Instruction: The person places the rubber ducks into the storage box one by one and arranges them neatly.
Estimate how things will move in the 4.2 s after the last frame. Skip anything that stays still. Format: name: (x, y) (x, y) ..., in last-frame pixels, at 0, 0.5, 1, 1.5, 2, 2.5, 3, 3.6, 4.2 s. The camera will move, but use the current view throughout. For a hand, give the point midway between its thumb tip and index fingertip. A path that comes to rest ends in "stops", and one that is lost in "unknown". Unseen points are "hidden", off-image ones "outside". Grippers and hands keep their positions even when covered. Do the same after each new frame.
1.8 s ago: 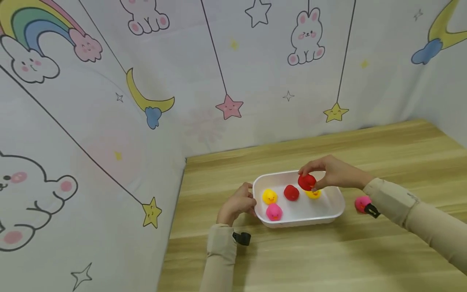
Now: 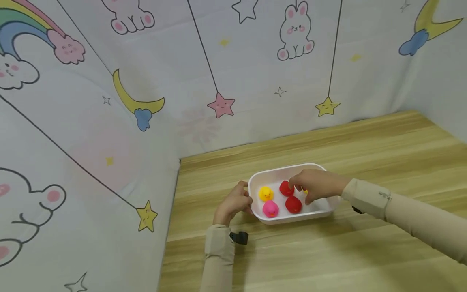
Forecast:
pink rubber duck: (359, 197) (359, 197) (359, 197) (361, 195) (357, 193) (351, 184) (335, 179) (317, 185) (314, 197)
right hand: (292, 197) (311, 184) (347, 184) (352, 194) (347, 191) (343, 184) (326, 180) (311, 189) (308, 202)

